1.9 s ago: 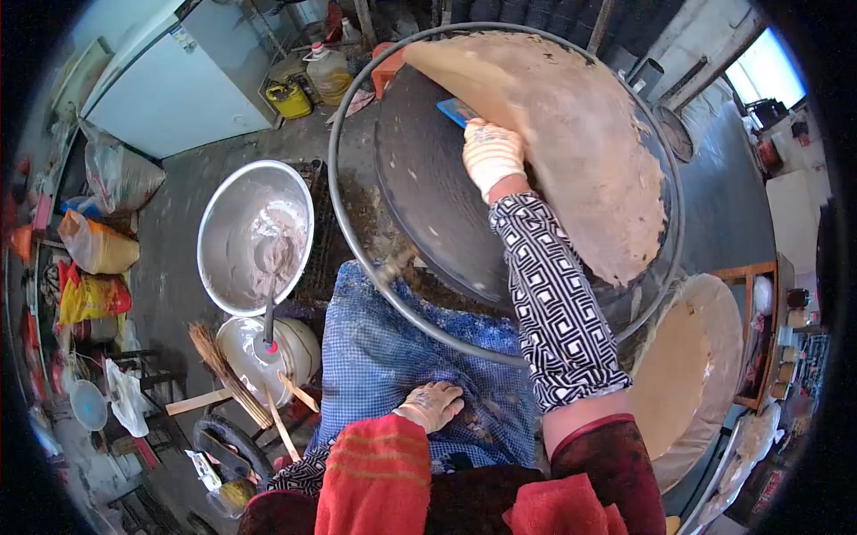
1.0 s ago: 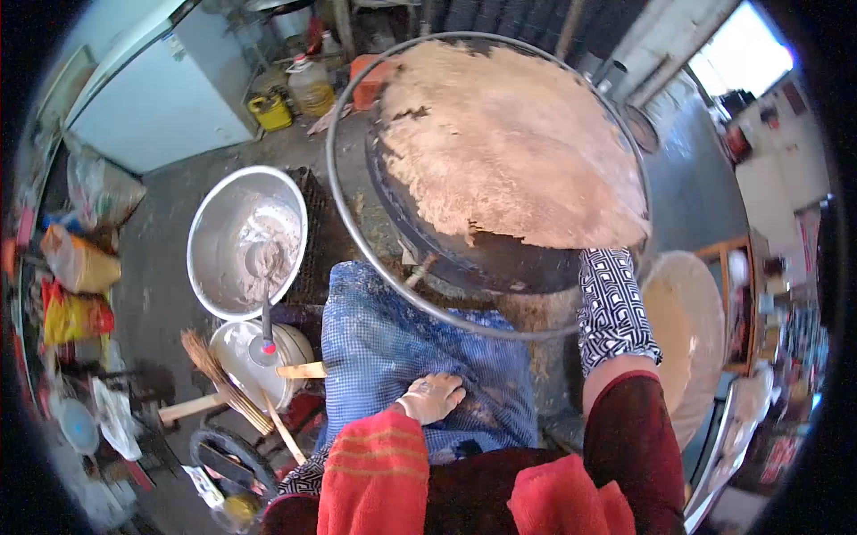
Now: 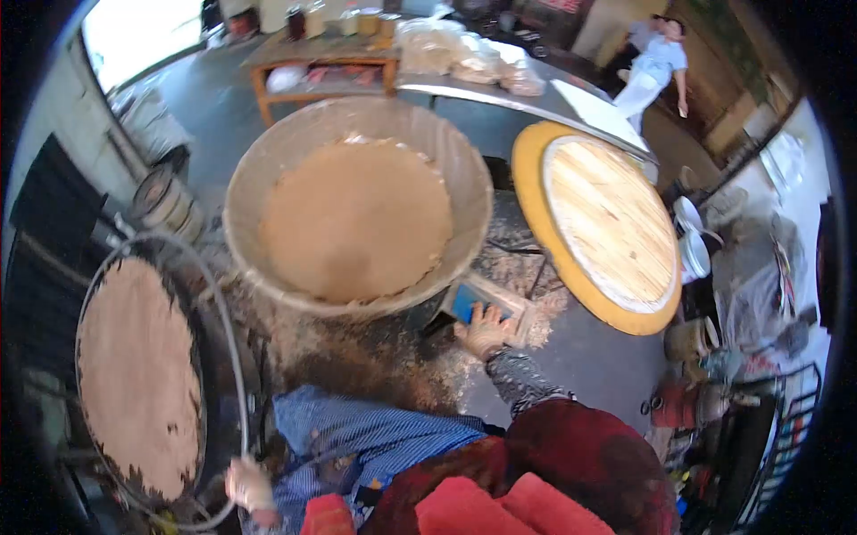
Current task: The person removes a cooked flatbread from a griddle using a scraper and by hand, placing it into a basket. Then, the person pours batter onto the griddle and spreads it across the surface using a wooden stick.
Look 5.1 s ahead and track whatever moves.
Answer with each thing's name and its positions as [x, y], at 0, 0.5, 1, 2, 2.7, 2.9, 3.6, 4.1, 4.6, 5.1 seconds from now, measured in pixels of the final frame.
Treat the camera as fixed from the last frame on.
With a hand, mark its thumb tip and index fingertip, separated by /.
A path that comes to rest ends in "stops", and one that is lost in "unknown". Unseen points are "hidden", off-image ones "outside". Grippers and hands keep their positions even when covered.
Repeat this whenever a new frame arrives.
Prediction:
large thin flatbread: [137, 374] [137, 374] [144, 383] [138, 387] [134, 382] [134, 382] [134, 382] [132, 384] [115, 372] [91, 344]
blue scraper: [471, 305] [417, 367] hidden hidden [465, 305] [463, 304] [256, 389] [168, 441] [168, 434] [112, 356]
round black griddle with ring rail: [150, 374] [144, 410] [150, 407] [150, 407] [149, 381] [148, 382] [149, 391] stops
left hand: [247, 458]/[245, 468] [187, 516]/[185, 515] [231, 500]/[229, 497] [186, 469]/[148, 453] [244, 485]/[241, 491] [245, 482]/[241, 487] [248, 488]/[236, 487] [213, 467]/[165, 469] [126, 426]/[124, 424] [74, 399]/[69, 391]
right hand: [458, 328]/[481, 304] [323, 387]/[319, 376] [191, 481]/[170, 469] [182, 436]/[153, 410] [458, 341]/[474, 298] [467, 333]/[477, 298] [300, 369]/[290, 358] [192, 414]/[181, 410] [201, 410]/[188, 410] [123, 339]/[125, 336]

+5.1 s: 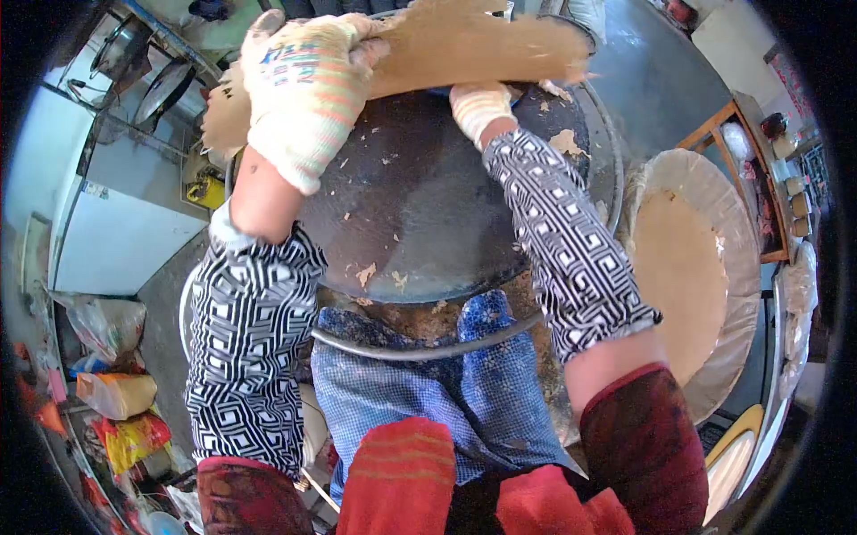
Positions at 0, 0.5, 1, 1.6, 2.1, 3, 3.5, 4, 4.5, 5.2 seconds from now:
large thin flatbread: [428, 47] [434, 127] [427, 136] [432, 159] [550, 174] [689, 300] [675, 305] stops
blue scraper: [449, 91] [671, 218] [632, 464] stops
round black griddle with ring rail: [415, 181] [415, 181] [415, 181] [415, 181] [415, 181] [418, 150] [439, 152] [457, 233] [419, 193] [461, 392]
left hand: [366, 51]/[369, 35] [410, 236]/[407, 216] [401, 225]/[379, 185] [414, 220]/[379, 187] [583, 302]/[566, 255] [311, 336]/[309, 319] [421, 358]/[411, 335] outside outside outside
right hand: [464, 94]/[465, 93] [699, 228]/[689, 212] [621, 472]/[634, 466] [605, 321]/[588, 311] [705, 238]/[699, 223] [644, 280]/[642, 279] [636, 246]/[635, 250] [576, 359]/[563, 357] [455, 330]/[471, 325] outside

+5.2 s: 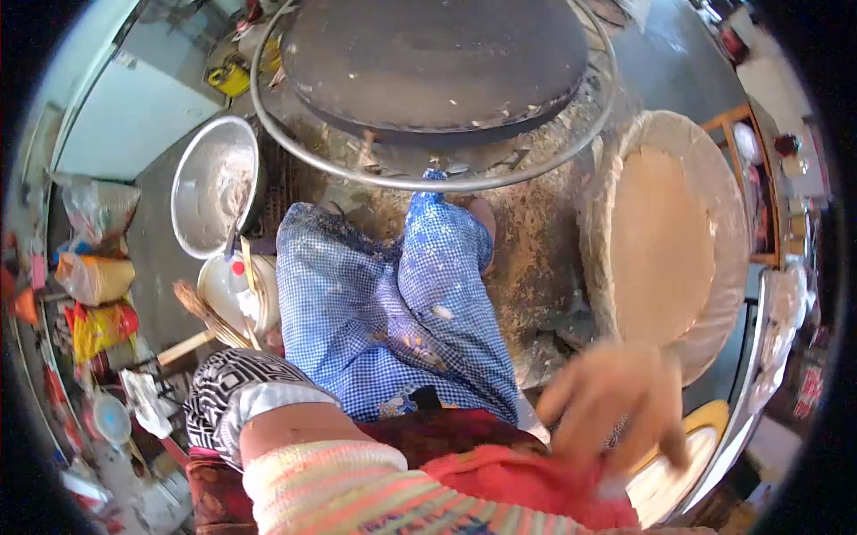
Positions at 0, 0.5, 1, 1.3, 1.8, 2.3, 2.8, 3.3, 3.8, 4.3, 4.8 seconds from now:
round black griddle with ring rail: [435, 56] [435, 56] [435, 56] [392, 66] [426, 26] [426, 30] [426, 30] [426, 30] [426, 30] [437, 34] [446, 27]
long flat wooden stick: [249, 332] [249, 332] [249, 332] [258, 367] [248, 350] [209, 350] [178, 268] [225, 301] [356, 100] [480, 171] [587, 241]
straw brush: [212, 318] [212, 318] [212, 318] [212, 318] [212, 318] [212, 318] [193, 311] [209, 308] hidden hidden hidden
left hand: [350, 520]/[376, 475] [317, 530]/[334, 486] [278, 391]/[268, 359] [254, 372]/[239, 361] [247, 369]/[255, 368] [198, 381]/[209, 366] [214, 319]/[192, 333] [243, 352]/[211, 338] [182, 232]/[174, 223] [303, 146]/[295, 139] [510, 216]/[503, 177]
right hand: [677, 451]/[608, 456] [614, 534]/[579, 534] [325, 315]/[324, 313] [320, 163]/[348, 164] [492, 135]/[505, 119] [200, 348]/[219, 352] [227, 351]/[240, 342] [242, 321]/[248, 311] [409, 323]/[403, 332] [459, 371]/[452, 380] [545, 347]/[527, 356]

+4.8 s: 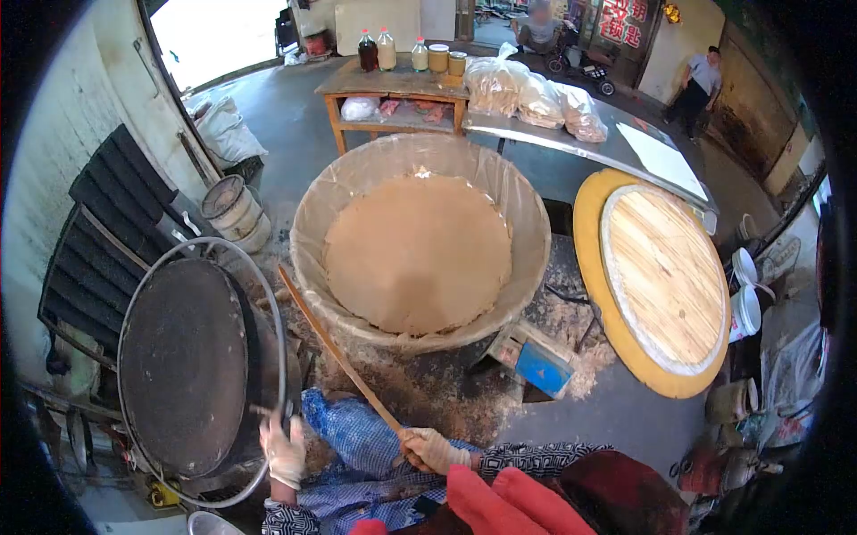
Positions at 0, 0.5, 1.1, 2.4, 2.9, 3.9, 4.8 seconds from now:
long flat wooden stick: [344, 361] [354, 370] [233, 455] [210, 532] [208, 523] [201, 474] [205, 344]
metal ladle with blue handle: outside outside outside outside outside outside [168, 477]
large metal batter bowl: [210, 526] [210, 526] [210, 526] outside outside stops
left hand: [296, 421]/[275, 410] [335, 360]/[329, 344] [205, 534]/[213, 525] outside outside outside [181, 507]/[180, 489]
right hand: [400, 434]/[403, 449] [409, 431]/[415, 447] [318, 463]/[322, 456] [247, 531]/[247, 524] [238, 532]/[236, 516] [277, 503]/[286, 504] [260, 407]/[270, 409]

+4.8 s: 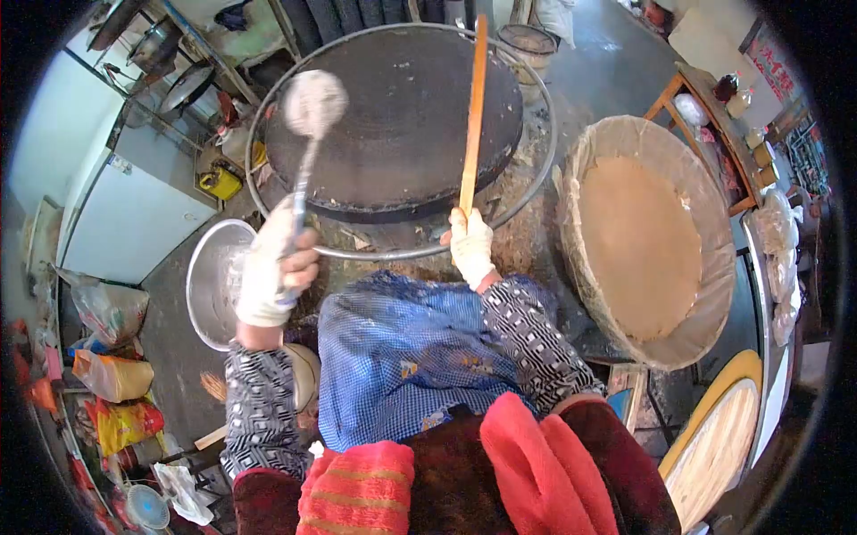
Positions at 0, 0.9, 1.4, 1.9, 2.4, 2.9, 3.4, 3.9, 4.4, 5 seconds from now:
round black griddle with ring rail: [395, 120] [395, 120] [395, 120] [395, 120] [395, 120] [393, 130] [399, 140] [394, 131] [392, 122] [389, 113]
long flat wooden stick: [474, 118] [531, 111] [515, 117] [374, 179] [411, 146] [433, 150] [441, 142] [433, 152] [447, 137] [439, 138]
metal ladle with blue handle: [304, 174] [412, 184] [245, 303] [250, 339] stops
left hand: [284, 215]/[301, 197] [373, 240]/[386, 207] [271, 283]/[252, 261] [253, 325]/[240, 314] [264, 299]/[252, 285] [390, 277]/[370, 247] [385, 277]/[365, 247] [365, 271]/[351, 247] [338, 268]/[328, 244] [392, 284]/[375, 253]
right hand: [456, 211]/[458, 221] [492, 191]/[494, 195] [506, 206]/[503, 217] [433, 227]/[443, 237] [456, 223]/[462, 226] [481, 209]/[497, 214] [488, 196]/[503, 198] [489, 207]/[504, 206] [495, 197]/[509, 203] [486, 204]/[501, 208]

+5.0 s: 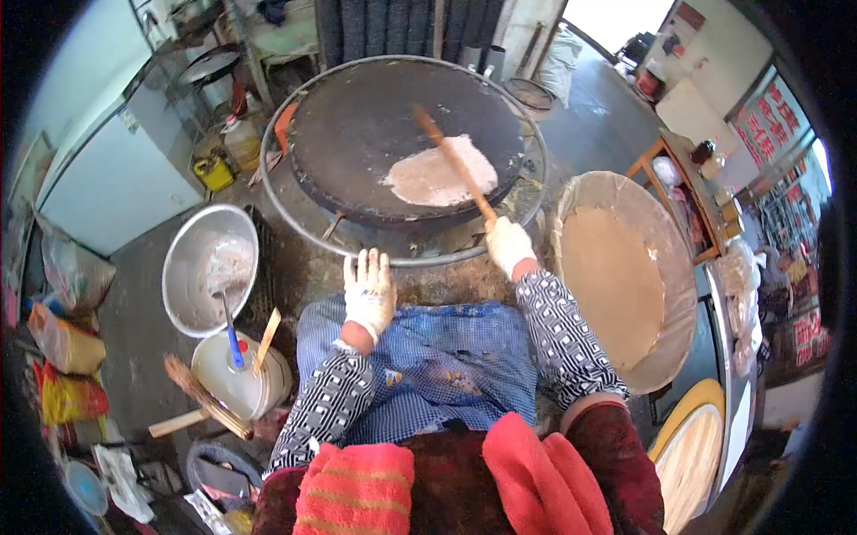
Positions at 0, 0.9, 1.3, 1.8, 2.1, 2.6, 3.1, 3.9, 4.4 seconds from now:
round black griddle with ring rail: [404, 136] [401, 139] [394, 147] [397, 162] [406, 169] [402, 159] [395, 152] [407, 146] [405, 141]
long flat wooden stick: [455, 163] [454, 168] [447, 173] [431, 174] [449, 174] [470, 167] [463, 176] [449, 186] [458, 168]
left hand: [393, 286]/[383, 255] [339, 265]/[334, 240] [381, 281]/[376, 254] [360, 272]/[353, 249] [344, 263]/[340, 245] [330, 257]/[322, 239] [378, 282]/[374, 256] [339, 268]/[330, 245] [322, 252]/[314, 232]
right hand: [488, 227]/[498, 233] [498, 232]/[510, 235] [489, 230]/[500, 234] [486, 235]/[499, 235] [499, 224]/[512, 230] [506, 229]/[515, 230] [496, 235]/[501, 241] stops

